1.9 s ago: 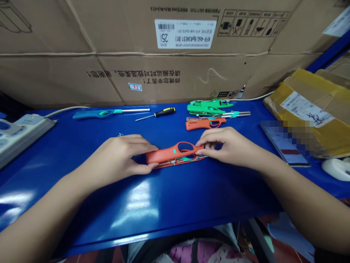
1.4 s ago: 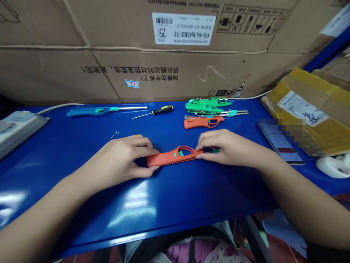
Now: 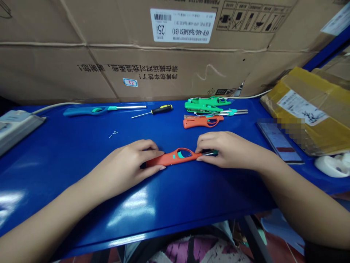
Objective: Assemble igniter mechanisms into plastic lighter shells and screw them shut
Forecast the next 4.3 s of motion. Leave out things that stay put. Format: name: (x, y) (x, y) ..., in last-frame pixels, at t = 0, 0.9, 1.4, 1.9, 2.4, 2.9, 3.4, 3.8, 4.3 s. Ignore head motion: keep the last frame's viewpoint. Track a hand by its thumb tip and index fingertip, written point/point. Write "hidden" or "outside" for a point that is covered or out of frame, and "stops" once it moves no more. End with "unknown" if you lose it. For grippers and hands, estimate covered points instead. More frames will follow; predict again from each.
orange lighter shell cover: (171, 158) (170, 158) (171, 158) (172, 160) (172, 158) (174, 152) (174, 150) (174, 150) (175, 156)
orange lighter body with igniter mechanism: (177, 161) (177, 161) (178, 161) (178, 163) (178, 161) (178, 153) (178, 152) (179, 151) (180, 157)
left hand: (163, 166)/(166, 158) (162, 166)/(167, 157) (164, 166)/(167, 158) (164, 169)/(165, 161) (165, 167)/(166, 156) (167, 164)/(169, 152) (164, 162)/(167, 156) (164, 161)/(167, 157) (172, 153)/(169, 170)
right hand: (201, 158)/(200, 157) (202, 158)/(199, 157) (203, 157)/(201, 157) (202, 158)/(201, 159) (201, 158)/(202, 157) (193, 149)/(189, 145) (194, 151)/(192, 146) (194, 152)/(194, 148) (186, 162)/(179, 147)

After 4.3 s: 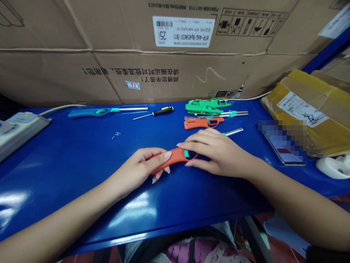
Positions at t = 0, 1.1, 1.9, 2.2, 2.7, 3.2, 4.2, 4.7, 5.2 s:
orange lighter shell cover: (176, 156) (178, 153) (180, 143) hidden hidden hidden hidden hidden hidden
orange lighter body with igniter mechanism: (181, 157) (183, 155) (186, 143) (184, 148) (185, 149) (183, 149) (191, 164) stops
black and yellow screwdriver: (157, 113) (157, 113) (157, 113) (157, 113) (157, 113) (157, 113) (169, 125) (183, 136) (194, 146)
small silver screw: (113, 137) (113, 137) (113, 137) (113, 137) hidden hidden hidden hidden (156, 142)
left hand: (173, 153)/(171, 169) (170, 163)/(174, 158) (163, 139)/(171, 149) (168, 156)/(169, 144) (134, 141)/(134, 137) unknown
right hand: (187, 162)/(180, 147) (191, 156)/(186, 153) (198, 141)/(198, 145) (196, 153)/(188, 141) (193, 146)/(193, 147) (191, 143)/(191, 141) (176, 129)/(173, 127) (184, 135)/(187, 137) (196, 150)/(192, 144)

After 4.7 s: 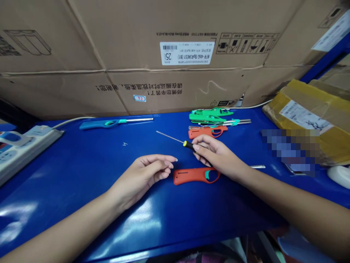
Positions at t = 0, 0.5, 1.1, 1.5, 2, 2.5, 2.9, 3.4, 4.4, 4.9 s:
black and yellow screwdriver: (190, 146) (201, 157) (200, 167) (199, 161) (199, 150) (199, 149) (206, 143) (202, 149) (190, 155) (190, 156)
small silver screw: hidden (162, 152) (164, 154) (164, 151) (164, 150) (163, 149) (167, 145) (171, 182) (166, 190) (163, 192)
left hand: (172, 163)/(173, 159) (159, 155)/(161, 147) (161, 156)/(162, 148) (159, 155)/(161, 147) (159, 154)/(161, 147) (157, 152)/(160, 145) (156, 150)/(164, 148) (182, 186)/(182, 172) stops
right hand: (191, 146)/(194, 147) (204, 161)/(200, 156) (201, 171)/(194, 166) (201, 164)/(197, 160) (202, 152)/(202, 147) (202, 152)/(202, 148) (209, 144)/(209, 138) (197, 140)/(200, 142) (181, 149)/(189, 152) (181, 152)/(188, 155)

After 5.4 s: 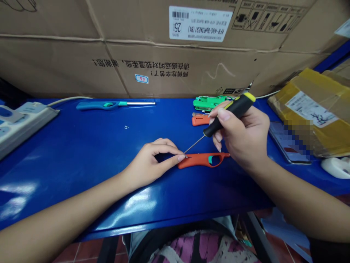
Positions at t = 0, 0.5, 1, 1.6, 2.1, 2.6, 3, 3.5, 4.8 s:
black and yellow screwdriver: (215, 126) (218, 124) (217, 126) (212, 131) (210, 132) (213, 129) (207, 135) (204, 139) (200, 142)
small silver screw: (183, 154) (184, 153) (184, 155) (185, 157) (184, 156) (185, 155) (186, 158) (186, 161) (187, 162)
left hand: (185, 158)/(187, 158) (186, 160)/(188, 153) (185, 160)/(185, 159) (185, 162)/(187, 162) (184, 160)/(186, 160) (186, 163)/(186, 155) (185, 169)/(186, 156) (185, 170)/(187, 157) (187, 171)/(187, 158)
right hand: (216, 109)/(212, 117) (223, 107)/(217, 115) (219, 112)/(214, 117) (210, 128)/(211, 109) (223, 125)/(223, 105) (229, 120)/(230, 101) (220, 132)/(221, 109) (212, 136)/(210, 118) (204, 145)/(200, 118)

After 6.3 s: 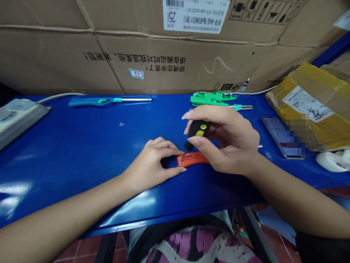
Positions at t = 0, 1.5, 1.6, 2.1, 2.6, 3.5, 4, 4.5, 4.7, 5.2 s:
orange lighter body with igniter mechanism: (199, 158) (200, 160) (203, 158) (203, 158) (193, 162) (203, 158) (203, 158) (198, 161) (203, 158) (200, 159)
black and yellow screwdriver: (194, 135) (196, 138) (194, 138) (194, 140) (199, 144) (195, 141) (194, 142) (199, 143) stops
right hand: (192, 143)/(184, 120) (192, 149)/(176, 127) (199, 140)/(174, 119) (198, 142)/(175, 114) (194, 153)/(180, 133) (203, 146)/(178, 125) (208, 142)/(176, 122) (199, 151)/(179, 129) (206, 146)/(176, 121) (200, 148)/(178, 126)

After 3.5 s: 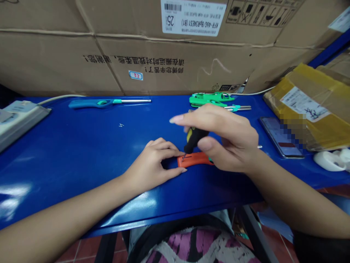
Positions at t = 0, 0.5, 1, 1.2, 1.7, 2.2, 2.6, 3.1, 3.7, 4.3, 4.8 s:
orange lighter body with igniter mechanism: (202, 158) (202, 158) (197, 161) (202, 158) (198, 159) (197, 162) (183, 162) (202, 158) (192, 162) (202, 157) (189, 163)
right hand: (200, 146)/(176, 126) (204, 141)/(174, 123) (196, 151)/(177, 129) (202, 146)/(174, 121) (197, 147)/(176, 126) (197, 152)/(179, 131) (194, 157)/(180, 135) (203, 148)/(177, 132) (194, 151)/(182, 133) (206, 148)/(177, 128) (198, 149)/(183, 133)

